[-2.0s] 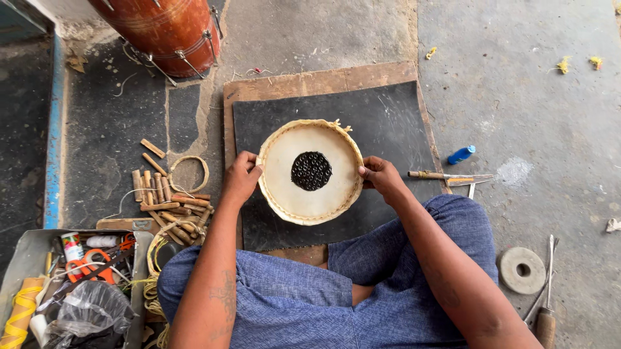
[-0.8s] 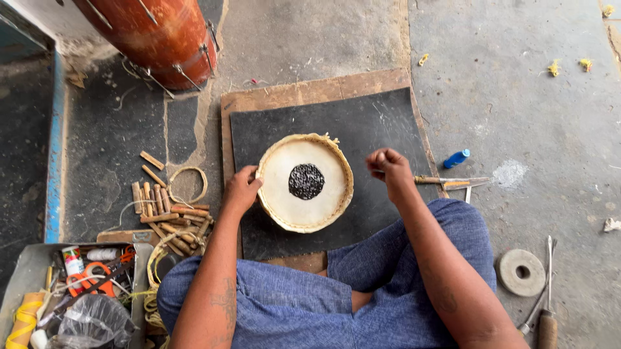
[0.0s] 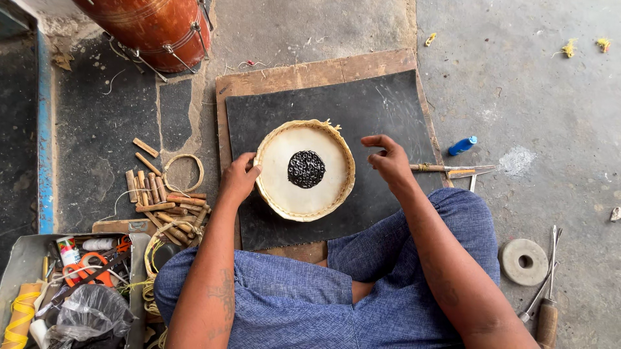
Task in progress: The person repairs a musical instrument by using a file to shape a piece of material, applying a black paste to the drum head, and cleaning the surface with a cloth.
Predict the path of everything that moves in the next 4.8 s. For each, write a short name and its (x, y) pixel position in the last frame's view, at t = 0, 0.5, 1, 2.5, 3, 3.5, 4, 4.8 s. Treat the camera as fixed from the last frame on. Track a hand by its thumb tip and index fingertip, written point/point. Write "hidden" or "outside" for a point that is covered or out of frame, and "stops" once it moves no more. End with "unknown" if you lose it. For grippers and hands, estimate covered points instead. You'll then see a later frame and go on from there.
round hide drum head with black center: (306, 170) (307, 173) (306, 187) (311, 207) (311, 207) (318, 204) (318, 203) (306, 194)
left hand: (260, 165)/(255, 153) (260, 164)/(258, 150) (274, 170)/(263, 157) (306, 166)/(296, 169) (307, 167)/(296, 167) (308, 166)/(303, 164) (304, 169)/(299, 162) (284, 161)/(279, 155)
right hand: (367, 157)/(366, 140) (353, 158)/(355, 154) (350, 161)/(348, 163) (330, 164)/(328, 160) (330, 159)/(333, 166) (326, 163)/(332, 154) (329, 157)/(335, 157) (456, 315)/(447, 307)

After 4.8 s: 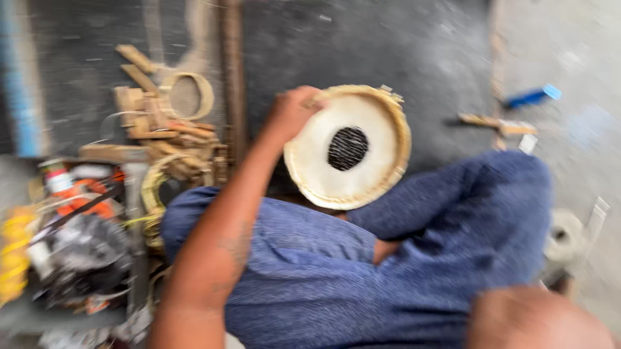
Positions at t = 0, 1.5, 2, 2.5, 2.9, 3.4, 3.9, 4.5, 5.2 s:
round hide drum head with black center: (347, 147) (368, 163) (362, 143) (377, 161) (365, 142) (376, 159) (372, 152) (373, 139) (376, 142)
left hand: (329, 103)/(323, 94) (364, 111)/(362, 108) (344, 97)/(334, 84) (382, 126)/(370, 118) (363, 110)/(351, 93) (379, 132)/(366, 113) (376, 123)/(366, 110) (372, 115)/(361, 95) (374, 120)/(362, 100)
right hand: (480, 301)/(472, 291) (370, 109)/(379, 108) (409, 88)/(410, 91) (381, 97)/(398, 117) (417, 88)/(413, 93) (396, 93)/(402, 113) (378, 97)/(389, 106) (393, 88)/(398, 91) (406, 85)/(413, 99)

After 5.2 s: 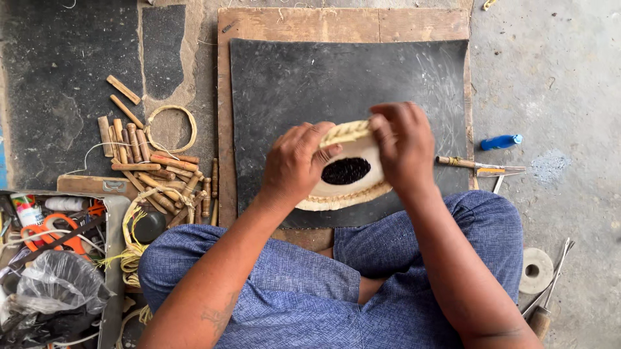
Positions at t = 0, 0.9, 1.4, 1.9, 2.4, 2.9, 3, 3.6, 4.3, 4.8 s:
round hide drum head with black center: (345, 169) (347, 176) (346, 169) (350, 178) (349, 171) (351, 173) (353, 169) (359, 171) (360, 168) (354, 176)
left hand: (342, 147)/(330, 125) (350, 151)/(337, 137) (340, 147)/(326, 122) (353, 159)/(345, 146) (350, 150)/(342, 131) (352, 155)/(342, 138) (342, 149)/(335, 133) (349, 153)/(344, 140) (344, 154)/(336, 129) (352, 158)/(342, 146)
right hand: (373, 111)/(381, 123) (354, 121)/(365, 129) (390, 108)/(386, 117) (351, 129)/(367, 143) (373, 113)/(378, 119) (363, 108)/(374, 126) (374, 103)/(381, 120) (372, 102)/(381, 124) (397, 96)/(394, 118) (357, 115)/(374, 134)

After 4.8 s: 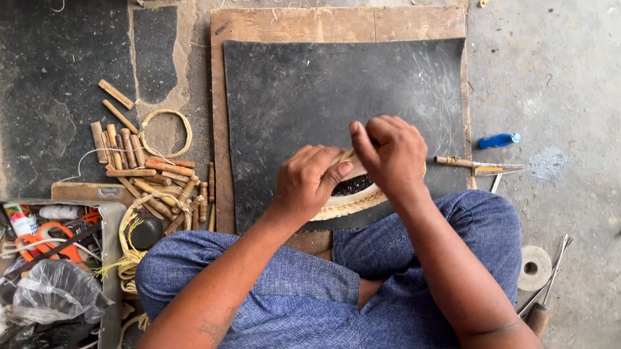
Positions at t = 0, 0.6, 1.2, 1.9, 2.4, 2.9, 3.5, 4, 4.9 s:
round hide drum head with black center: (353, 184) (347, 183) (348, 184) (352, 190) (349, 185) (350, 188) (322, 164) (318, 163) (308, 157)
wooden-handled knife and orange file: (477, 165) (477, 165) (477, 165) (477, 165) (477, 165) (477, 165) (493, 164) (552, 233) (583, 261)
small blue bottle: (498, 142) (498, 142) (498, 142) (498, 142) (498, 142) (498, 142) (498, 142) (498, 142) (596, 230)
left hand: (352, 167)/(341, 153) (343, 156)/(335, 150) (347, 161)/(336, 157) (349, 158)/(338, 153) (343, 158)/(332, 155) (348, 162)/(334, 159) (288, 114)/(283, 121) (283, 112)/(273, 123) (280, 117)/(266, 113)
right hand: (358, 122)/(374, 141) (350, 125)/(371, 143) (342, 130)/(366, 148) (357, 120)/(371, 138) (343, 129)/(365, 146) (339, 131)/(358, 143) (433, 162)/(436, 143) (522, 193)/(522, 187) (568, 216)/(601, 204)

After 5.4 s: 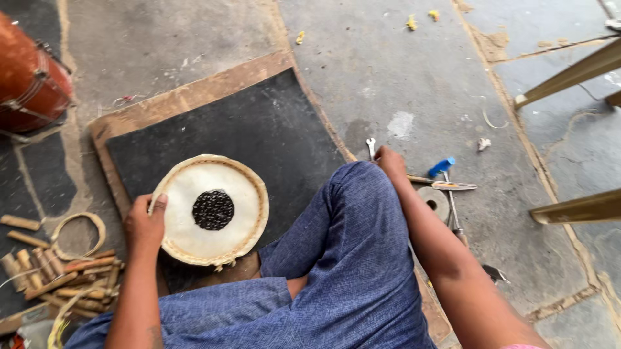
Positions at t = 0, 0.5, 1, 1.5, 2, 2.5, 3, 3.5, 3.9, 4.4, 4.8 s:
round hide drum head with black center: (212, 209) (200, 207) (216, 200) (207, 191) (191, 193) (199, 191) (205, 191) (211, 190) stops
left hand: (165, 195)/(155, 196) (147, 191)/(141, 193) (149, 193)/(150, 196) (140, 194)/(145, 198) (125, 199)/(131, 203) (131, 197)/(137, 200) (145, 196)/(148, 200) (154, 197)/(155, 198) stops
right hand: (371, 163)/(378, 158) (384, 169)/(392, 163) (257, 155)/(258, 155) (265, 155)/(263, 160) (282, 152)/(287, 163) (263, 164)/(260, 167) (260, 171)/(262, 171) stops

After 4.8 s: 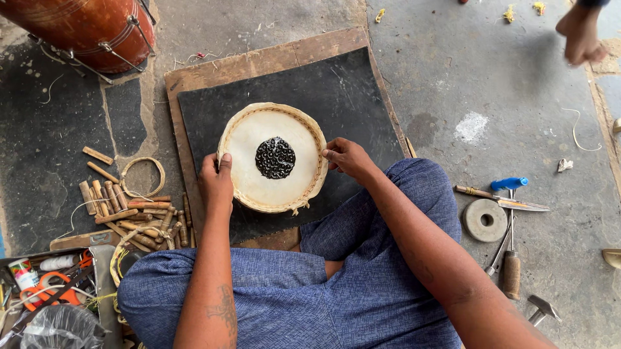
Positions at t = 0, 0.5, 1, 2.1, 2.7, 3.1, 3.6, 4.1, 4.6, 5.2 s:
round hide drum head with black center: (274, 158) (274, 165) (274, 162) (273, 164) (328, 146) (382, 137) (387, 141) (384, 144) (384, 147) (388, 127)
steel water pot: hidden (576, 76) (519, 136) (455, 146) stops
left hand: (228, 155)/(224, 157) (233, 158)/(224, 154) (235, 157)/(226, 154) (230, 155)/(222, 149) (278, 134)/(278, 129) (335, 116)/(335, 114) (342, 121)/(339, 119) (336, 136)/(332, 133) (336, 135)/(331, 132) (324, 73)/(337, 82)
right hand: (324, 151)/(326, 152) (361, 139)/(361, 132) (520, 153)/(532, 143) (459, 146)/(464, 142) (474, 148)/(470, 145) (467, 97)/(461, 98) (388, 118)/(387, 119) (359, 145)/(351, 128) (357, 141)/(350, 127) (438, 121)/(437, 119)

